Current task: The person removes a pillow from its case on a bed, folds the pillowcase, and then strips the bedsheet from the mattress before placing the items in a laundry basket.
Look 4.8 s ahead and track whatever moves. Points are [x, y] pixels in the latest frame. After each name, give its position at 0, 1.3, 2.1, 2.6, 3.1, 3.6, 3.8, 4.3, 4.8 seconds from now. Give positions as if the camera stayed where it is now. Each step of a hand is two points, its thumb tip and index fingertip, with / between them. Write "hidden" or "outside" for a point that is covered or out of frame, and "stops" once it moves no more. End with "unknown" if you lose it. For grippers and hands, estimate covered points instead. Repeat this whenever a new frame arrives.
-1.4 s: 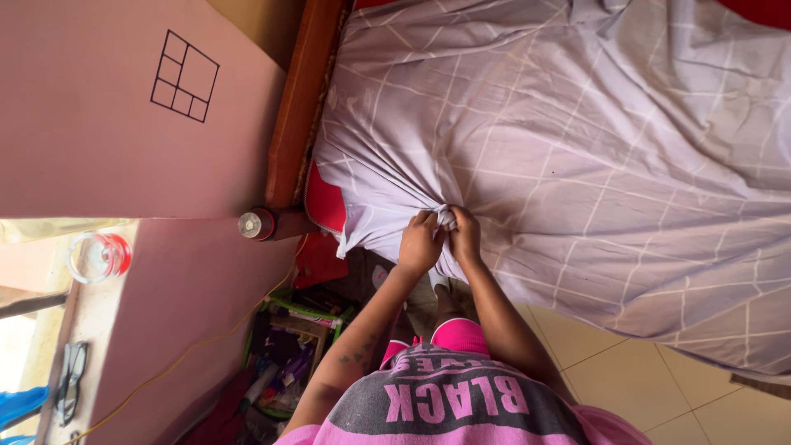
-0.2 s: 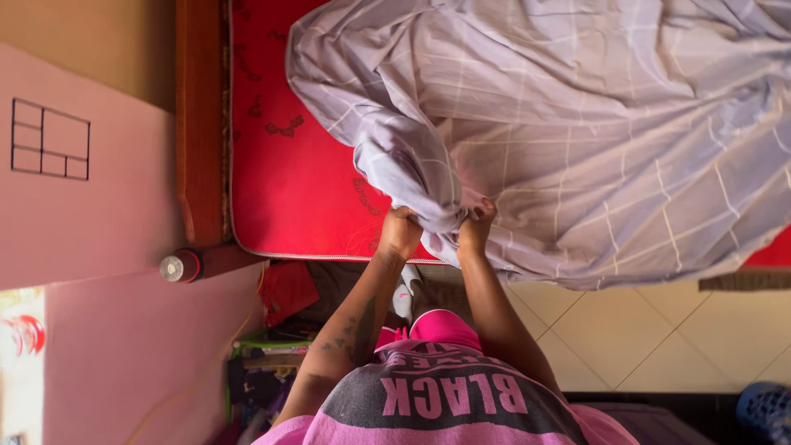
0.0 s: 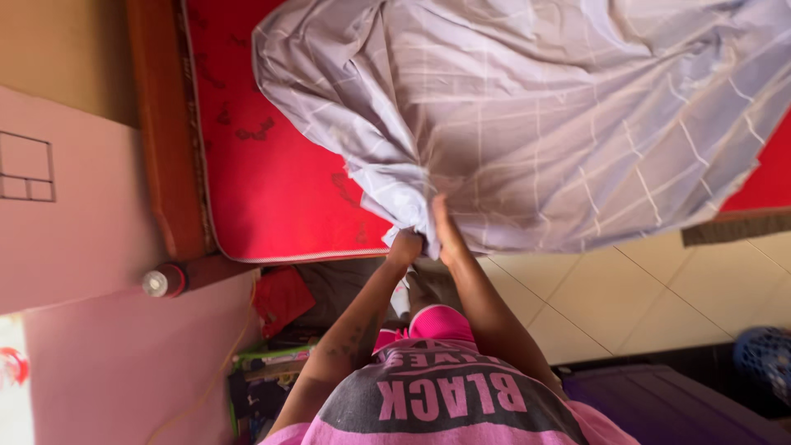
lilac checked bedsheet: [519, 124] [654, 103] [687, 91] [658, 97] [698, 88] [691, 88] [717, 79] [718, 88] [705, 86]
left hand: [426, 231]/[431, 225] [577, 199]/[573, 186] [537, 162]/[553, 157] [516, 139]/[514, 131] [591, 124]/[591, 121] [534, 109]/[537, 112] [582, 113]/[589, 103] [575, 145]/[573, 138] [613, 132]/[598, 123]
right hand: [440, 201]/[427, 201] [590, 203]/[575, 198] [608, 193]/[625, 146] [586, 209]/[572, 189] [615, 178]/[608, 160] [632, 177]/[621, 158] [625, 168]/[619, 148] [616, 155]/[629, 138] [623, 163]/[622, 154]

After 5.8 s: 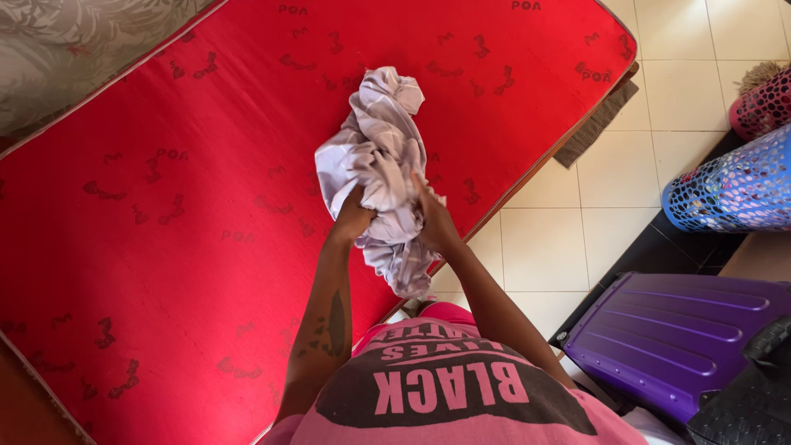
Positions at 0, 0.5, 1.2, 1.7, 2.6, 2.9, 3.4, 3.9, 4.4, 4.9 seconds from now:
lilac checked bedsheet: [383, 179] [379, 220] [375, 235] [423, 203] [639, 195] [693, 198] [766, 186] outside [789, 215] [764, 196]
left hand: [375, 206]/[372, 188] [353, 220]/[357, 209] [377, 226]/[387, 214] [349, 208]/[354, 203] [602, 169]/[588, 153] [664, 148]/[656, 154] [730, 119]/[715, 136] [784, 131]/[762, 154] outside/[764, 163] [772, 158]/[763, 162]
right hand: [411, 224]/[415, 180] [403, 262]/[378, 254] [388, 248]/[384, 205] [447, 204]/[453, 193] [646, 206]/[644, 202] [696, 213]/[693, 212] [770, 193]/[763, 198] outside outside/[775, 224] [769, 189]/[748, 203]

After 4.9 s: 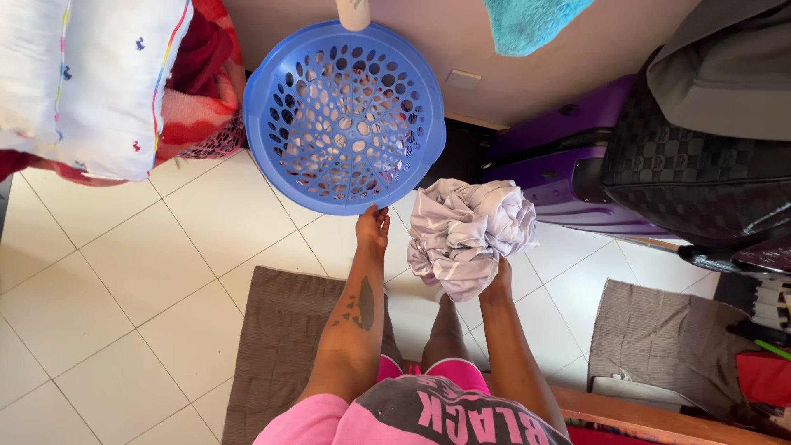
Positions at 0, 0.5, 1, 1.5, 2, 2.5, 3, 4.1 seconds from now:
lilac checked bedsheet: [467, 235] [527, 272] [548, 288] [382, 185] [330, 130] [314, 118] [309, 98] [334, 91]
blue perforated basket lid: [345, 119] [331, 170] [280, 287] [221, 290] [241, 267] [257, 278] [245, 223] [326, 128]
left hand: [372, 204]/[374, 203] [389, 252]/[385, 244] [373, 289]/[368, 282] [329, 278]/[324, 272] [356, 262]/[348, 257] [369, 257]/[362, 254] [367, 221]/[359, 220] [412, 199]/[404, 195]
right hand: [471, 247]/[476, 240] [497, 233]/[499, 224] [480, 209]/[479, 197] [393, 130]/[399, 119] [380, 195]/[361, 186] [355, 179]/[338, 176] [368, 156]/[347, 141] [457, 79]/[443, 87]

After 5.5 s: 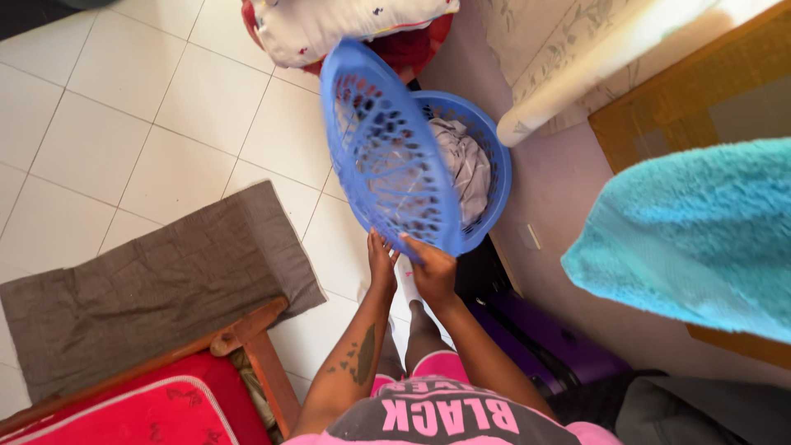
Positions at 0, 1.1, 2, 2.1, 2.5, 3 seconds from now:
blue perforated basket lid: [389, 155] [430, 176] [428, 172] [430, 174] [438, 175] [437, 174]
left hand: [372, 235]/[374, 228] [420, 249]/[387, 240] [424, 234]/[400, 203] [428, 237]/[402, 206] [427, 236]/[405, 201] [436, 238]/[400, 204]
right hand: [409, 251]/[405, 237] [438, 212]/[475, 189] [413, 201]/[415, 165] [415, 205]/[417, 167] [418, 198]/[426, 162] [420, 196]/[421, 157]

